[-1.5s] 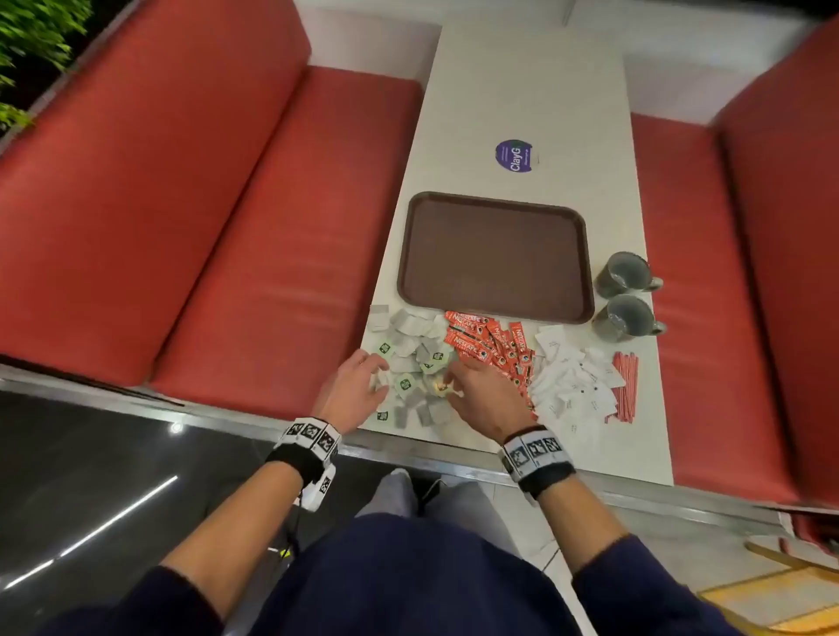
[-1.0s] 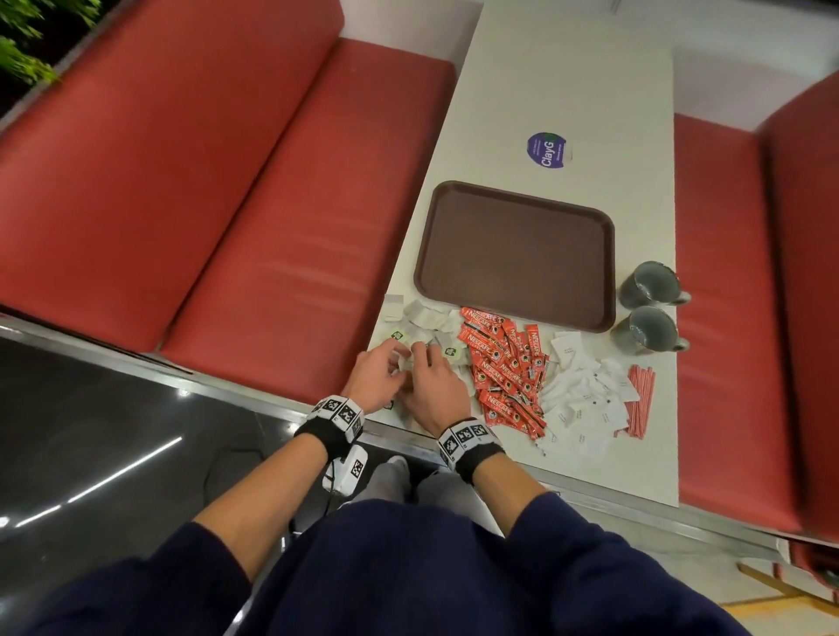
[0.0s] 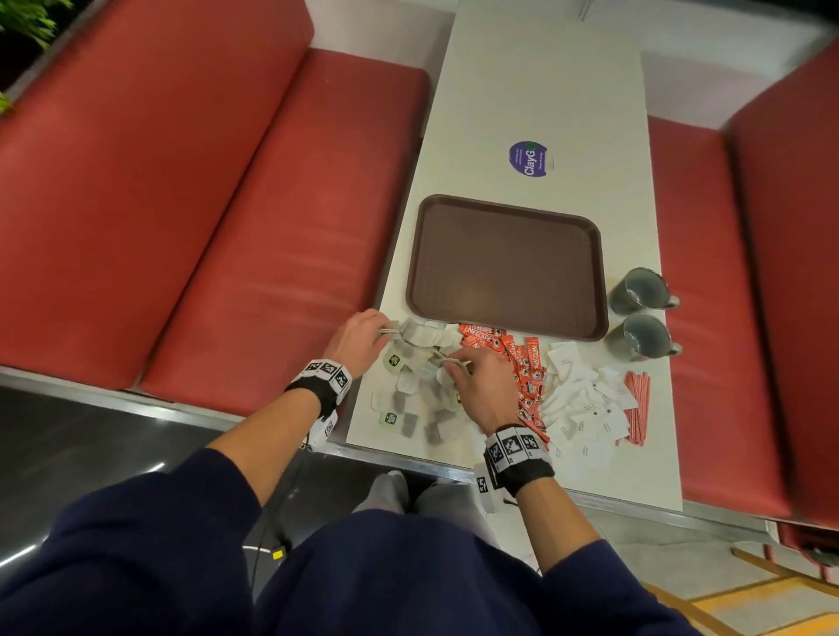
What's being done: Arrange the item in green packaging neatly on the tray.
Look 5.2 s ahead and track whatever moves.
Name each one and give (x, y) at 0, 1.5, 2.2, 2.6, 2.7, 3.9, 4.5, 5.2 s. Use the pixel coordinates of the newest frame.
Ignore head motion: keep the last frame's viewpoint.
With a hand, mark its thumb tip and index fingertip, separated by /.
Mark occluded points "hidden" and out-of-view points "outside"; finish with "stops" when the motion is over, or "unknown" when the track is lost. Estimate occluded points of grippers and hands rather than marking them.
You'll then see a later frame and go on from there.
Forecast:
green-label tea bag: hidden (476, 247) (438, 201) stops
green-label tea bag: hidden hidden hidden hidden hidden (471, 258) (472, 216) (453, 206)
handful of green-label tea bags: (391, 330) (438, 265) (410, 257) (413, 250) (415, 246) (442, 250) (418, 229) (424, 197)
left hand: (386, 333)/(387, 330) (455, 259)/(451, 258) (421, 249)/(418, 250) (428, 243)/(422, 245) (430, 239)/(424, 242) (467, 247)/(460, 247) (439, 226)/(431, 228) (445, 188)/(435, 198)
right hand: (446, 360)/(446, 362) (489, 245)/(494, 250) (448, 197)/(442, 193) (444, 195)/(442, 181) (441, 181)/(446, 171) (482, 243)/(477, 243) (481, 208)/(482, 205) (461, 199)/(459, 191)

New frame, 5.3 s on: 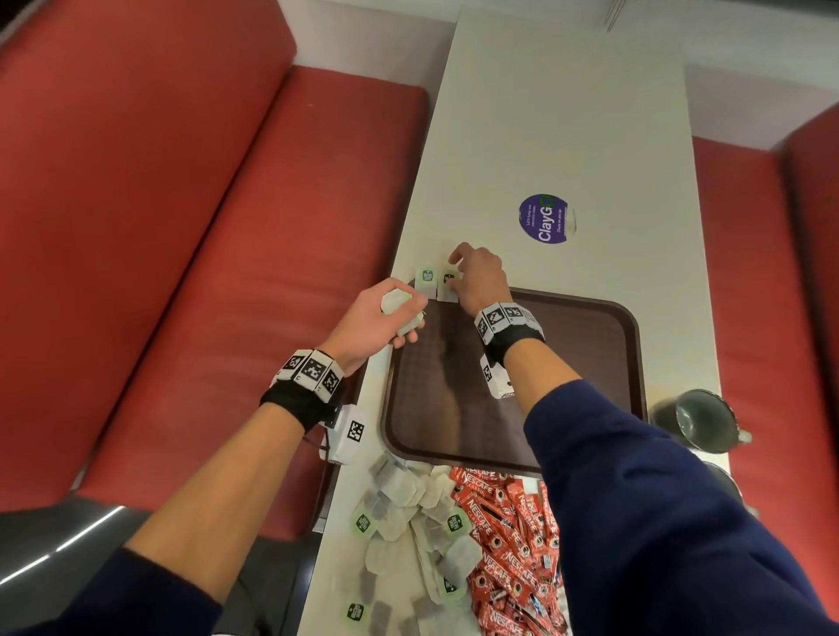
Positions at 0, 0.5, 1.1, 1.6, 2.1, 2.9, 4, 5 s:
green-label tea bag: hidden (425, 332) (440, 443) (414, 501) (428, 418) (447, 294) stops
handful of green-label tea bags: (402, 309) (397, 333) (370, 460) (373, 489) (359, 380) (407, 278) (409, 287) (403, 277)
left hand: (426, 299)/(419, 305) (420, 353)/(417, 331) (405, 462)/(398, 449) (365, 503)/(391, 465) (379, 385)/(379, 373) (416, 281)/(416, 273) (428, 300)/(415, 275) (436, 260)/(419, 270)
right hand: (454, 282)/(456, 266) (421, 333)/(427, 324) (432, 444)/(446, 468) (430, 507)/(425, 498) (437, 427)/(436, 418) (456, 302)/(459, 292) (451, 296)/(461, 293) (467, 278)/(468, 280)

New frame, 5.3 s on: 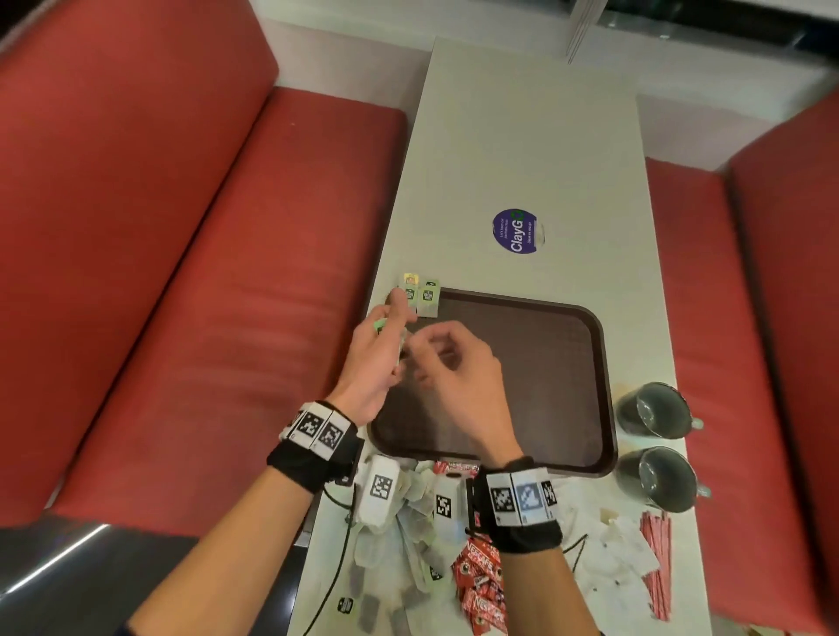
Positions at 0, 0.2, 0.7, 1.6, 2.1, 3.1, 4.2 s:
green-label tea bag: hidden hidden (455, 375) (404, 309) (402, 304) (406, 298) (406, 298)
green-label tea bag: hidden hidden hidden hidden (357, 347) (403, 323) (402, 319)
green-label tea bag: hidden hidden hidden (375, 349) (384, 353) (442, 321) (427, 311)
handful of green-label tea bags: (385, 327) (398, 369) (403, 379) (370, 349) hidden hidden hidden
left hand: (395, 289)/(418, 316) (395, 319)/(417, 347) (398, 378)/(409, 367) (365, 356)/(369, 349) (371, 353)/(365, 344) (391, 311)/(394, 310) (403, 329)/(405, 307)
right hand: (420, 340)/(418, 340) (403, 381)/(404, 376) (468, 381)/(456, 377) (408, 308)/(414, 304) (412, 300)/(420, 289) (447, 324)/(457, 317) (430, 310)/(440, 305)

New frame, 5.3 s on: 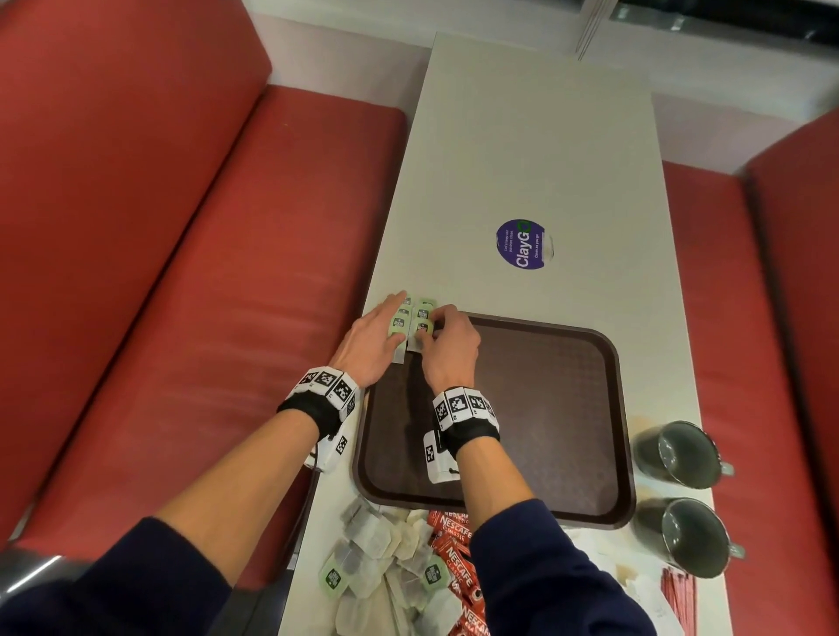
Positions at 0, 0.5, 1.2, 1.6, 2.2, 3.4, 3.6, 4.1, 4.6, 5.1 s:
green-label tea bag: hidden hidden hidden hidden hidden (413, 566) (421, 499) (420, 352) (420, 345) (420, 341)
green-label tea bag: hidden hidden hidden hidden hidden (388, 573) (379, 510) (337, 417) (344, 394) (361, 388)
green-label tea bag: hidden hidden hidden hidden hidden hidden hidden (363, 416) (367, 398) (386, 401)
left hand: (398, 334)/(401, 290) (375, 421)/(385, 415) outside/(307, 629) outside outside (393, 575)/(415, 554) (384, 516)/(398, 492) (353, 424)/(355, 408) (343, 408)/(360, 398) (358, 395)/(361, 394)
right hand: (422, 330)/(431, 319) (450, 381)/(449, 380) outside outside outside (415, 581)/(428, 582) (433, 498)/(433, 499) (426, 353)/(442, 348) (427, 346)/(441, 340) (392, 407)/(381, 386)

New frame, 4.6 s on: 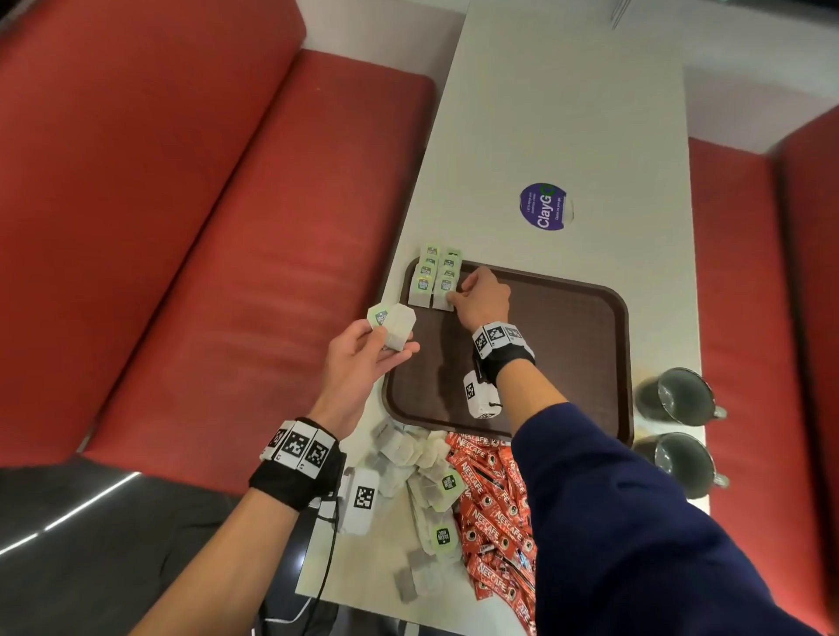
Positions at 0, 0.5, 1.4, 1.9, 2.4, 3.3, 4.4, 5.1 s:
green-label tea bag: (381, 319) (397, 313) (420, 298) stops
green-label tea bag: (400, 324) (417, 326) (451, 304) (445, 299) (441, 297) (440, 308) stops
left hand: (380, 329)/(394, 324) (394, 317)/(395, 320) (407, 291)/(409, 292) (423, 309)/(424, 288) (420, 314)/(421, 293) (406, 529)/(408, 525) (402, 565)/(410, 551) (399, 549)/(402, 529)
right hand: (451, 293)/(464, 288) (423, 329)/(415, 311) (450, 303)/(451, 300) (446, 300)/(453, 284) (438, 305)/(452, 296) (441, 473)/(444, 476) (434, 554)/(421, 512) (444, 534)/(433, 512)

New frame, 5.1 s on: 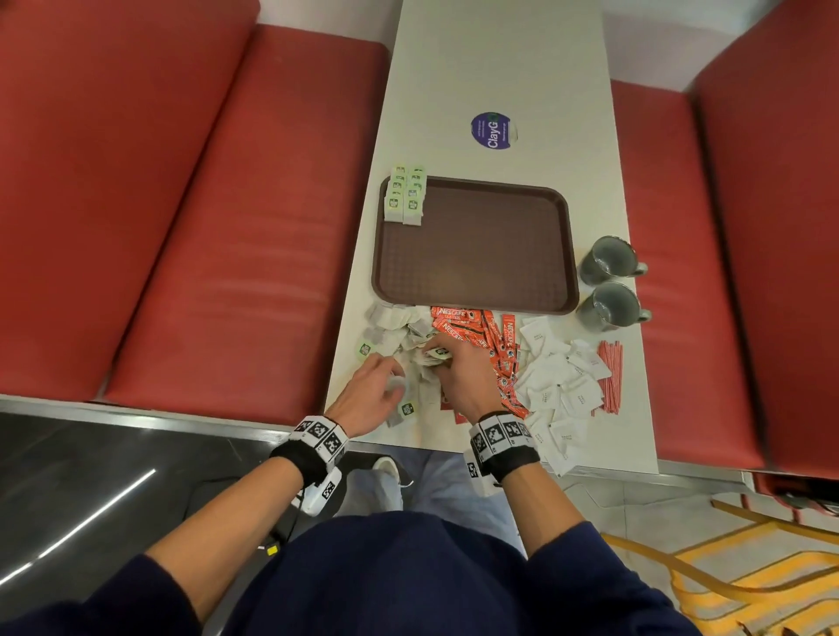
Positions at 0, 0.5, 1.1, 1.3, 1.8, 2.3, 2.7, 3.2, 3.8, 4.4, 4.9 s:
green-label tea bag: hidden hidden hidden hidden (445, 289) (438, 283) (464, 256) (419, 234) (391, 209) (390, 211) (380, 181)
bunch of green-label tea bags: (434, 355) (448, 340) (434, 324) (436, 307) (419, 303) (399, 292) (399, 293) (381, 263) (324, 260) (334, 254) (349, 239)
left hand: (400, 389)/(400, 376) (407, 401)/(405, 387) (414, 299)/(434, 309) (422, 275)/(450, 304) (422, 281)/(431, 290) (424, 273)/(417, 282) (428, 289)/(426, 283) (411, 250)/(408, 250) (342, 242)/(341, 246) (345, 242)/(345, 238) (359, 236)/(358, 224)
right hand: (434, 369)/(423, 352) (435, 344)/(437, 335) (433, 322)/(429, 318) (428, 303)/(427, 313) (444, 293)/(420, 313) (428, 282)/(432, 293) (450, 262)/(448, 285) (422, 251)/(441, 247) (403, 218)/(404, 212) (410, 225)/(399, 218) (367, 223)/(388, 241)

